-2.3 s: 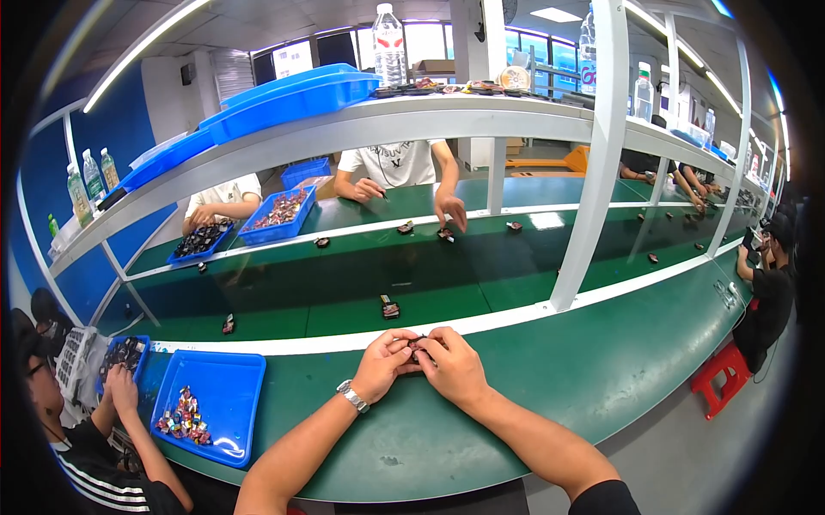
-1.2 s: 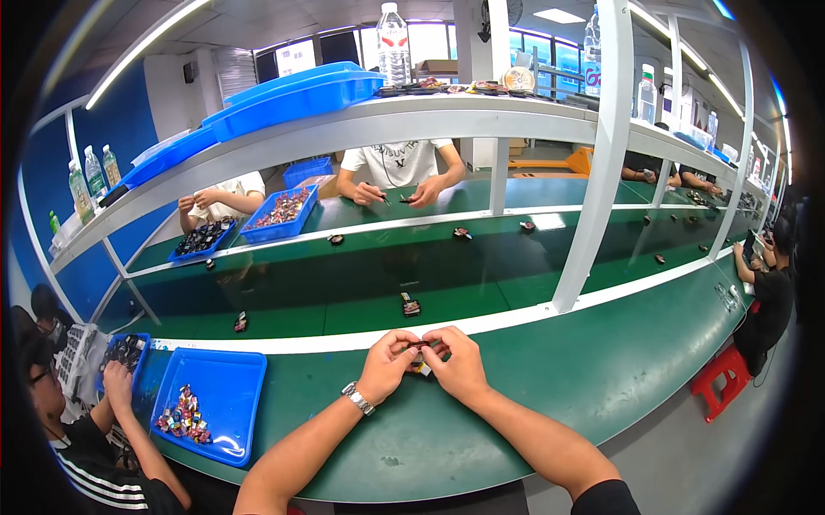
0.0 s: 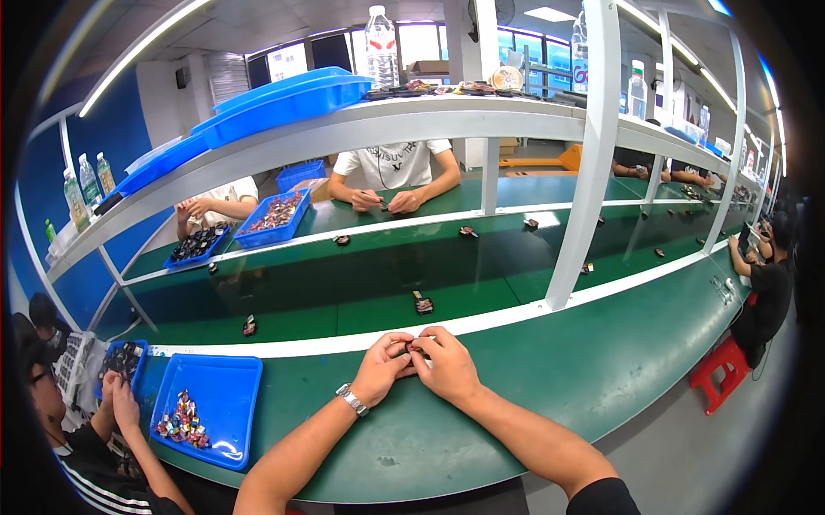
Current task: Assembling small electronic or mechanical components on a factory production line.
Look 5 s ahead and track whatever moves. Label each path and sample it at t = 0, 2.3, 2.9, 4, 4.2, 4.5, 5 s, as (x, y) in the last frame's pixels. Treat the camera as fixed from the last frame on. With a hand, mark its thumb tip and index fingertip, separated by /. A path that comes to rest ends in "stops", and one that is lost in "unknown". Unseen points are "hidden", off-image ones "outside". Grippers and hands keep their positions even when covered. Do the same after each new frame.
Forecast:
small black casing with red circuit board: (414, 350) (402, 342) (400, 342) (397, 338) stops
left hand: (409, 357)/(412, 340) (393, 352)/(402, 331) (394, 350)/(400, 333) (389, 343)/(394, 329) stops
right hand: (416, 354)/(417, 344) (406, 351)/(405, 348) (404, 356)/(403, 352) (398, 349)/(394, 342) stops

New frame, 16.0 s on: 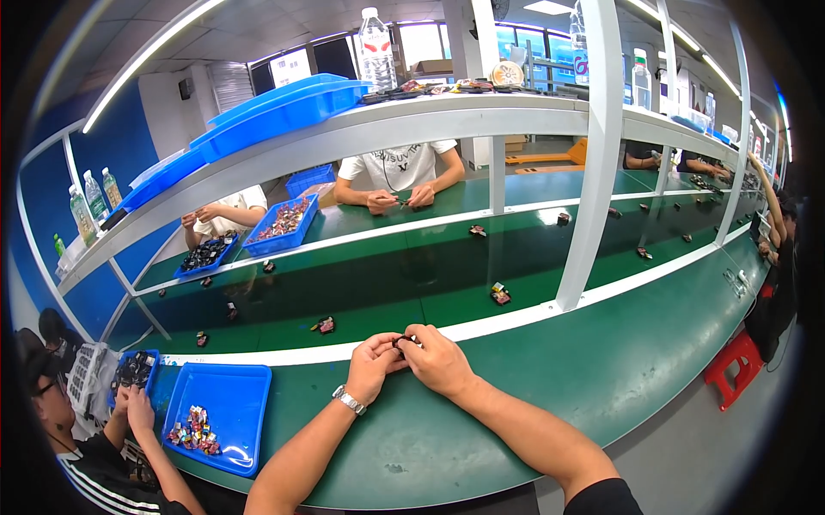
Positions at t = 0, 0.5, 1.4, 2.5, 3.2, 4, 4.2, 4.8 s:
small black casing with red circuit board: (404, 344) (383, 351) (392, 350) (435, 315) stops
small black casing with red circuit board: (500, 295) (500, 295) (500, 295) (500, 295) (489, 281) (361, 360) (359, 363) (376, 360)
right hand: (408, 349)/(406, 344) (407, 351)/(402, 342) (408, 345)/(409, 337) (450, 301)/(452, 298) (509, 288)/(513, 263) (414, 353)/(411, 336) (416, 355)/(411, 342) (424, 364)/(419, 357)

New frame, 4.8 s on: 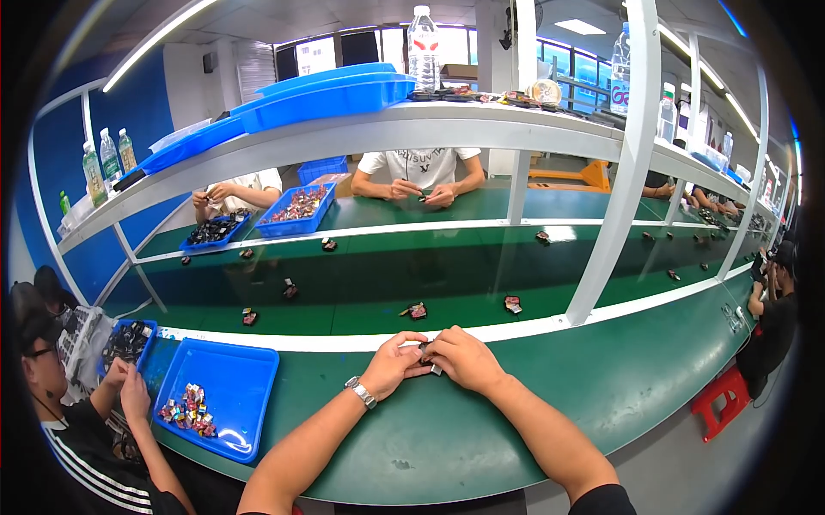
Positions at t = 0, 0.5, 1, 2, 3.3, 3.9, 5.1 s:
right hand: (437, 363)/(432, 356) (431, 359)/(431, 357) (430, 363)/(429, 358) (424, 361)/(419, 352) (428, 354)/(428, 345) (426, 353)/(429, 346) (427, 347)/(429, 338)

